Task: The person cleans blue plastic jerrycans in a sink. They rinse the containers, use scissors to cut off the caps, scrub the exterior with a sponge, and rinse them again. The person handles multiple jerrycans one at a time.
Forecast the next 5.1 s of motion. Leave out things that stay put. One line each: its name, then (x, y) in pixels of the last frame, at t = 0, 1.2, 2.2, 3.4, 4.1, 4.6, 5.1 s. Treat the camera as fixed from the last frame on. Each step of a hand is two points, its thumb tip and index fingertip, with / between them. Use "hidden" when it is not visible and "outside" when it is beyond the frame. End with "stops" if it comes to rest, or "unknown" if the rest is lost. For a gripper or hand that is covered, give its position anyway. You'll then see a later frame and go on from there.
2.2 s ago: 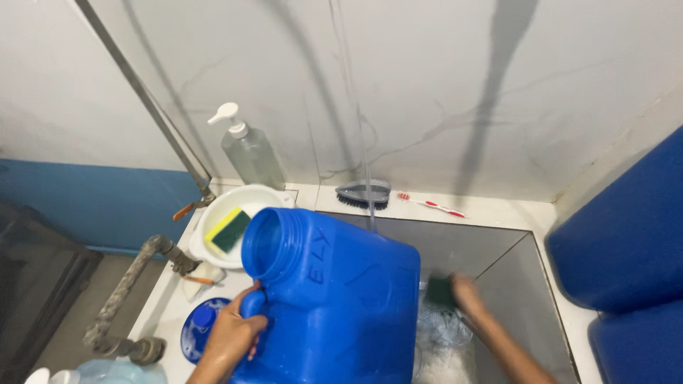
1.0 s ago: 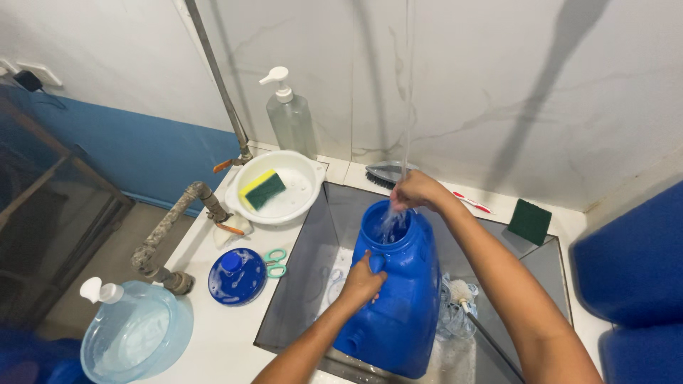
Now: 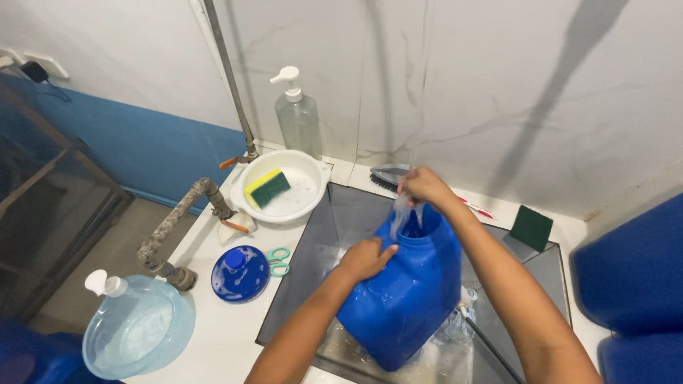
blue plastic jerrycan marked ELY: (403, 288) (426, 288) (403, 288) (411, 283) (411, 289) (375, 234) (351, 248)
red and white toothbrush: (467, 204) (454, 271) (450, 198) hidden (469, 232) stops
left hand: (397, 247)/(378, 250) (430, 271)/(423, 257) (390, 265)/(377, 261) (406, 247)/(402, 225) (348, 278)/(351, 276) (296, 297)/(320, 290) (228, 321)/(261, 319)
right hand: (410, 188)/(404, 193) (473, 308)/(462, 274) (460, 202)/(456, 187) (402, 187)/(398, 197) (396, 279)/(399, 247) (394, 95)/(404, 67) (406, 121)/(419, 115)

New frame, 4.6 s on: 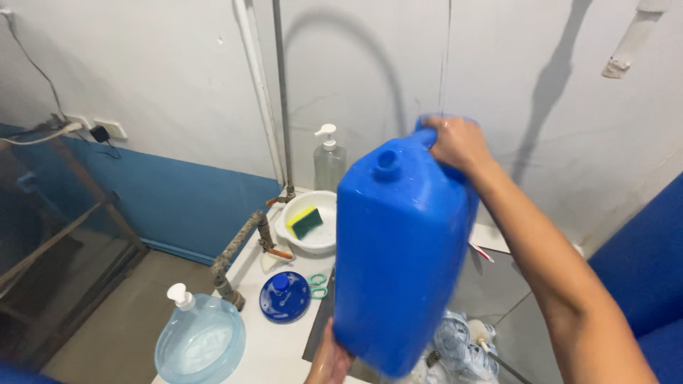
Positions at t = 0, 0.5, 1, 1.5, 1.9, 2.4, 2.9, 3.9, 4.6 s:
blue plastic jerrycan marked ELY: (400, 251) (380, 264) (489, 256) (551, 298) (562, 298) (559, 295) (567, 286) (522, 265) (432, 321)
left hand: (327, 315)/(346, 312) (279, 324)/(301, 330) (332, 184)/(339, 173) (273, 230)/(275, 229) (263, 224)/(263, 223) (274, 234)/(254, 229) (302, 259)/(275, 242) (313, 222)/(315, 212) (428, 295)/(426, 283)
right hand: (417, 142)/(422, 125) (419, 164)/(428, 161) (469, 277)/(468, 269) (463, 312)/(462, 301) (462, 319)/(462, 306) (462, 314)/(463, 300) (465, 309)/(466, 294) (566, 333)/(571, 317) (438, 285)/(440, 271)

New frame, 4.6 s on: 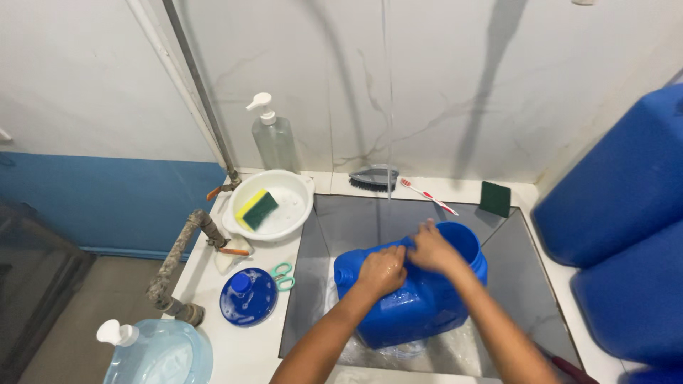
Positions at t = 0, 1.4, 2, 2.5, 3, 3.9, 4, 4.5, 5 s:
blue plastic jerrycan marked ELY: (411, 290) (389, 303) (366, 289) (359, 277) (354, 276) (359, 281) (358, 280) (360, 288) (358, 282)
scissors with mint green handles: (280, 277) (332, 235) (416, 217) (515, 273) (510, 272) (506, 294) (512, 292) (513, 288) (515, 274)
left hand: (403, 266)/(400, 254) (383, 296)/(378, 287) (335, 271)/(328, 263) (270, 250)/(266, 231) (266, 247)/(262, 232) (276, 258)/(269, 242) (273, 261)/(266, 245) (268, 267)/(264, 246) (272, 270)/(263, 254)
right hand: (412, 252)/(412, 236) (347, 239)/(356, 240) (420, 224)/(428, 228) (517, 287)/(514, 267) (513, 284)/(508, 267) (503, 308)/(503, 288) (511, 307)/(512, 285) (514, 302)/(509, 280) (505, 282)/(505, 272)

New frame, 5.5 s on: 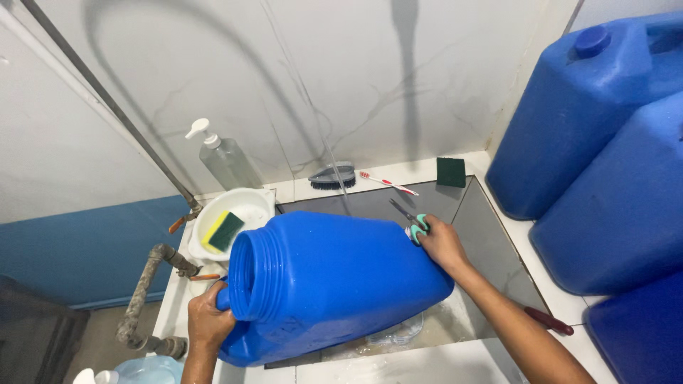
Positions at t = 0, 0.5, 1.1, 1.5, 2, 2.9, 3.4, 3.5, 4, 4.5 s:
blue plastic jerrycan marked ELY: (331, 286) (344, 294) (346, 282) (361, 274) (357, 272) (364, 263) (413, 266) (417, 266) (415, 260) (419, 252)
scissors with mint green handles: (412, 221) (425, 243) (435, 209) (409, 178) (407, 170) stops
small blue screw cap: (217, 290) (217, 290) (217, 290) (217, 290) (217, 290) (217, 290) (282, 247) (293, 240) (341, 208) (359, 196)
left hand: (247, 297)/(235, 286) (260, 305)/(250, 294) (269, 298)/(261, 289) (310, 286)/(302, 278) (321, 269)/(322, 277) (370, 240)/(364, 245) (251, 284)/(243, 273) (240, 292)/(239, 278) (334, 198)/(344, 200) (354, 192)/(355, 190)
right hand: (418, 234)/(422, 224) (430, 254)/(429, 251) (434, 216)/(440, 222) (419, 177)/(419, 177) (336, 184)/(336, 192) (380, 256)/(363, 220) (426, 249)/(440, 222) (435, 253)/(448, 225) (431, 250)/(444, 222) (428, 246)/(439, 211)

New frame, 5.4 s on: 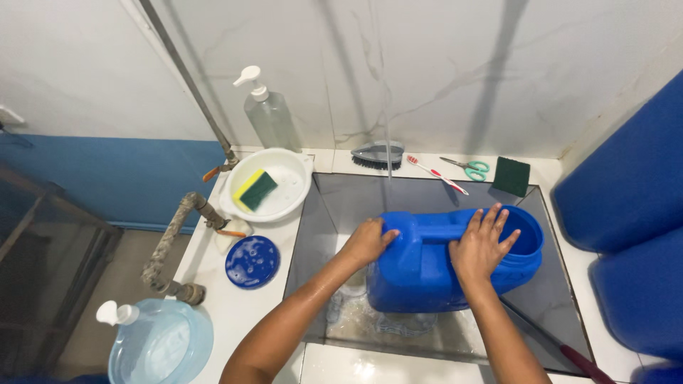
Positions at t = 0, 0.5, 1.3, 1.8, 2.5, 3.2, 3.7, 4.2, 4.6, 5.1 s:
blue plastic jerrycan marked ELY: (448, 259) (445, 261) (441, 265) (464, 297) stops
small blue screw cap: hidden hidden (373, 241) (428, 309) (426, 314) stops
large round dark blue lid: (252, 262) (252, 262) (252, 262) (248, 255) (375, 192) (382, 201) (377, 181) (374, 181) (389, 188) (399, 154)
left hand: (398, 230)/(382, 225) (394, 236)/(387, 223) (379, 263)/(390, 249) (280, 278)/(271, 230) (352, 171)/(379, 185) (380, 179)/(388, 176) (378, 206)/(388, 196) (380, 197)/(380, 188) (385, 176)/(391, 171) (375, 199)/(372, 184)
right hand: (457, 245)/(482, 211) (449, 243)/(474, 210) (451, 253)/(469, 211) (528, 304)/(515, 269) (385, 152)/(381, 158) (385, 150)/(382, 161) (386, 152)/(383, 158) (389, 150)/(385, 159) (383, 147)/(378, 155) (403, 192)/(391, 182)

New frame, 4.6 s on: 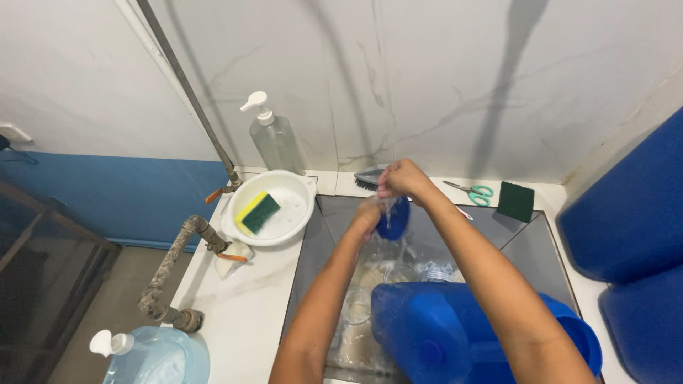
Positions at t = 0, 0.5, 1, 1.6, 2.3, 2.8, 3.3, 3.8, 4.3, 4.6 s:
blue plastic jerrycan marked ELY: (472, 333) (472, 333) (474, 329) (413, 300) (424, 298) (425, 290) (429, 284) (430, 294) stops
small blue screw cap: (430, 352) (430, 352) (420, 329) (337, 269) (350, 281) (355, 276) hidden hidden hidden (365, 302)
large round dark blue lid: (393, 217) (404, 186) (392, 190) (383, 184) (466, 268) (472, 263) (478, 236) (479, 253) (481, 252) (488, 257)
left hand: (388, 202)/(394, 197) (379, 228)/(376, 213) (477, 346)/(493, 335) (399, 285)/(395, 268) (417, 282)/(409, 269) (420, 279)/(417, 267) (432, 278)/(426, 271) (428, 278)/(419, 266) (431, 286)/(421, 271) (433, 288)/(421, 272)
right hand: (387, 175)/(382, 183) (407, 221)/(395, 211) (399, 218)/(384, 208) (392, 213)/(382, 197) (476, 242)/(471, 219) (448, 276)/(452, 233) (442, 244)/(459, 210) (456, 274)/(450, 239) (450, 267)/(457, 224) (446, 258)/(449, 230)

